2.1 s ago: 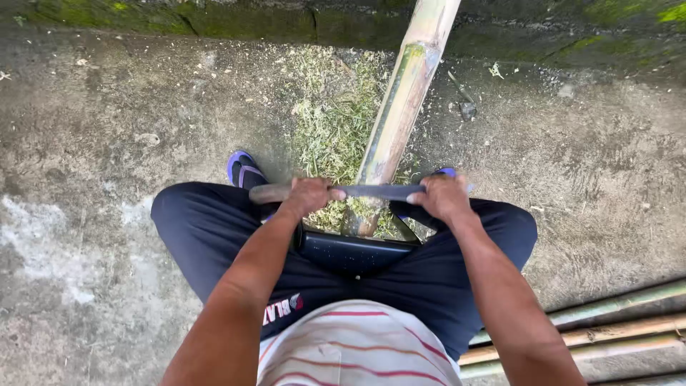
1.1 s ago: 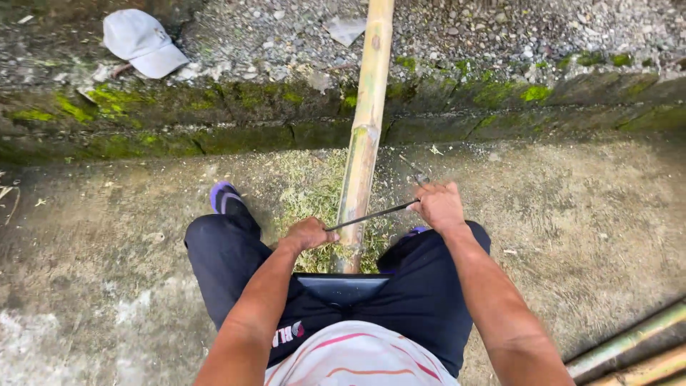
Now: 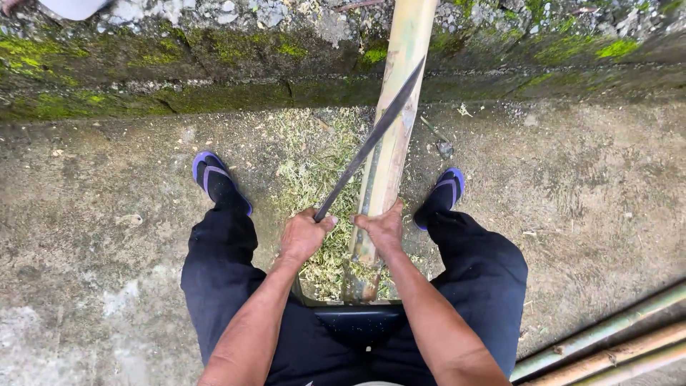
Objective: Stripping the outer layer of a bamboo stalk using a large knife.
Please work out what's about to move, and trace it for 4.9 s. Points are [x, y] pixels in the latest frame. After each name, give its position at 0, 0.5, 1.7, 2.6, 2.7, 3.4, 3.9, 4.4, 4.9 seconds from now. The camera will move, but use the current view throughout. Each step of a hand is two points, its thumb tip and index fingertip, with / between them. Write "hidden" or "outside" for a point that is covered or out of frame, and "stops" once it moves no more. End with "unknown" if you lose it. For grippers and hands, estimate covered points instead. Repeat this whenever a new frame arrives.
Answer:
large knife with wooden handle: [359, 159] [346, 154] [334, 169] [338, 176] [339, 175] [337, 186] [341, 188] [334, 171] [342, 178]
thick pale scraped bamboo stalk: [390, 145] [391, 150] [394, 71] [393, 115] [394, 115] [391, 163] stops
black plastic stool: [359, 320] [359, 320] [359, 320] [359, 320] [359, 320] [367, 331] [368, 341] [360, 336] [354, 314]
left hand: [334, 219]/[322, 220] [335, 208]/[323, 219] [350, 218]/[349, 216] [360, 209]/[356, 209] [358, 206]/[356, 208] [348, 206]/[347, 212] [351, 206]/[350, 208] [348, 193]/[348, 195] [353, 196]/[352, 199]
right hand: [356, 221]/[390, 197] [357, 223]/[386, 196] [365, 167]/[376, 146] [380, 168]/[394, 148] [384, 163]/[399, 148] [378, 307]/[384, 304] [370, 307]/[375, 308] [385, 347]/[388, 323] [384, 328]/[387, 306]

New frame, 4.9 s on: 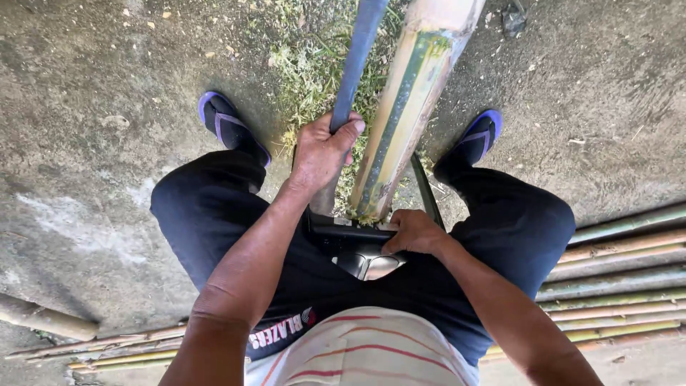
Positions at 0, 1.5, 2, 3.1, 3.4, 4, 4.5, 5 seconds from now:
large knife with wooden handle: [345, 96] [439, 2] [432, 43] [423, 50] [448, 17] [434, 6] [419, 25] [394, 127]
black plastic stool: [359, 236] [373, 229] stops
left hand: [358, 124]/[359, 125] [384, 19]/[361, 33] [384, 54]/[358, 62] [393, 59]/[359, 78] [411, 28]/[369, 38] [382, 31]/[360, 37] [389, 42]/[356, 55] [370, 132]/[339, 130]
right hand: [387, 255]/[394, 229] [533, 28]/[595, 24] [508, 65]/[557, 63] [499, 65]/[534, 51] [533, 32]/[568, 15] [511, 48]/[554, 41] [501, 55]/[537, 44] [455, 141]/[484, 131]

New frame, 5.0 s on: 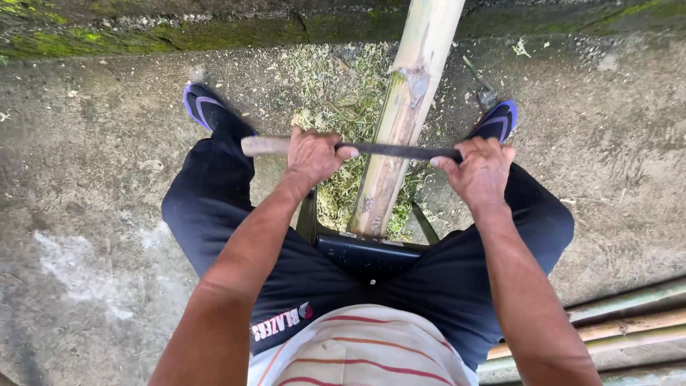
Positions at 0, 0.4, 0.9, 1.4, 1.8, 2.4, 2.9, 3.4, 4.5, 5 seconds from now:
large knife with wooden handle: [381, 149] [366, 182] [397, 99] [390, 109] [385, 128] [401, 73] [388, 116] [378, 154] [381, 123] [403, 88]
left hand: [359, 150]/[335, 154] [346, 183]/[327, 175] [371, 108]/[350, 112] [362, 109]/[344, 120] [361, 122]/[343, 130] [369, 87]/[349, 97] [363, 115]/[344, 124] [352, 153]/[336, 151] [351, 120]/[341, 127] [379, 90]/[355, 105]
right hand: [432, 160]/[457, 153] [415, 193]/[435, 186] [451, 116]/[481, 109] [447, 122]/[474, 117] [437, 134]/[471, 129] [451, 86]/[485, 78] [442, 132]/[478, 127] [427, 169]/[454, 165] [437, 140]/[464, 133] [466, 105]/[487, 100]

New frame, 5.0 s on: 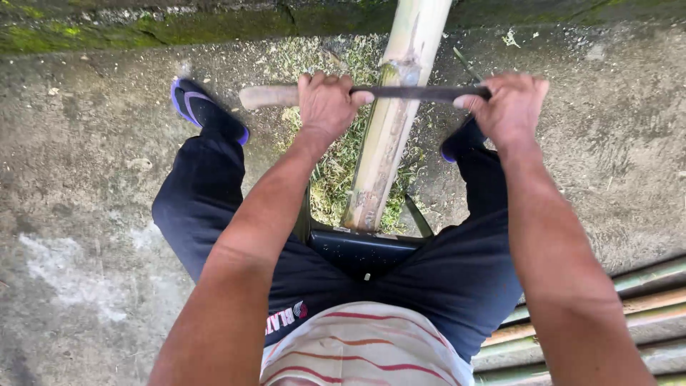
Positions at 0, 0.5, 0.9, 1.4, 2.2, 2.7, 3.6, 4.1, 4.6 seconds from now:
large knife with wooden handle: [394, 92] [374, 150] [390, 75] [373, 115] [357, 169] [357, 177] [355, 157] [360, 144] [361, 140]
left hand: [370, 95]/[347, 109] [356, 152]/[332, 159] [362, 78]/[344, 86] [358, 122]/[333, 127] [343, 174]/[326, 171] [341, 183]/[325, 181] [337, 153]/[318, 158] [344, 144]/[321, 151] [339, 141]/[323, 148]
right hand: [456, 108]/[476, 103] [429, 156]/[452, 152] [453, 84]/[470, 71] [436, 125]/[451, 111] [413, 176]/[430, 168] [411, 186]/[428, 178] [412, 167]/[428, 159] [417, 155]/[435, 152] [419, 152]/[438, 146]

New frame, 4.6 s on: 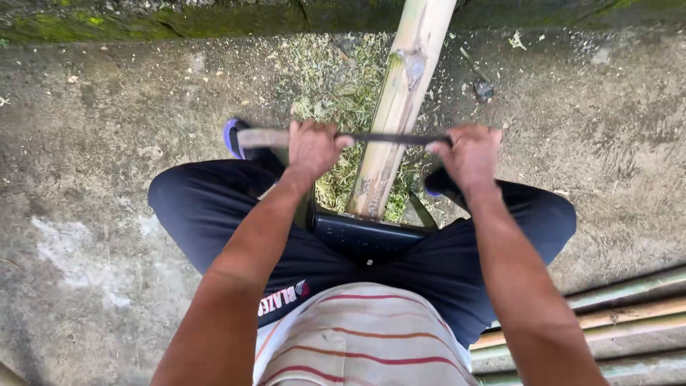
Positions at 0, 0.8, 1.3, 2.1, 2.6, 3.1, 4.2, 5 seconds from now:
large knife with wooden handle: [370, 137] [368, 137] [368, 169] [387, 58] [377, 92] [363, 139] [356, 169] [363, 130]
left hand: [348, 138]/[332, 145] [349, 140]/[329, 140] [353, 172]/[335, 170] [380, 65]/[354, 71] [371, 99]/[343, 104] [352, 147]/[332, 150] [351, 173]/[330, 175] [359, 136]/[340, 135]
right hand: [427, 150]/[446, 145] [424, 166]/[441, 163] [421, 184]/[437, 179] [446, 58]/[468, 40] [435, 91]/[454, 75] [420, 137]/[439, 124] [412, 166]/[430, 158] [424, 127]/[441, 115]

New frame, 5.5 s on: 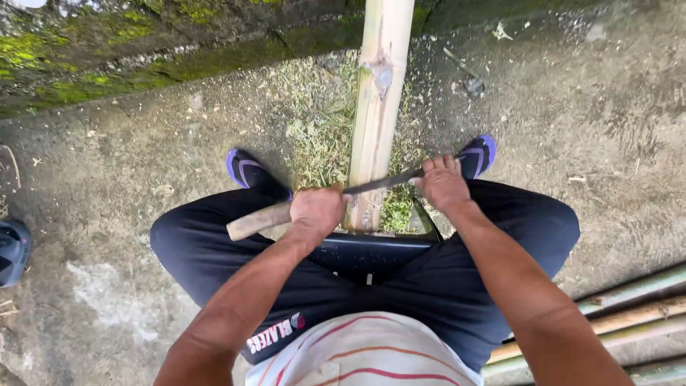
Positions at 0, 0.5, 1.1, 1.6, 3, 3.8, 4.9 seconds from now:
large knife with wooden handle: [352, 191] [362, 89] [355, 141] [349, 190] [357, 103] [347, 183] [355, 128]
left hand: [348, 197]/[335, 198] [350, 99]/[330, 103] [346, 151]/[329, 154] [342, 198]/[328, 195] [345, 119]/[330, 119] [339, 185]/[324, 186] [335, 130]/[324, 140]
right hand: [412, 179]/[427, 162] [424, 86]/[449, 68] [416, 139]/[441, 127] [408, 193]/[426, 180] [423, 95]/[443, 78] [408, 173]/[432, 156] [403, 127]/[436, 111]

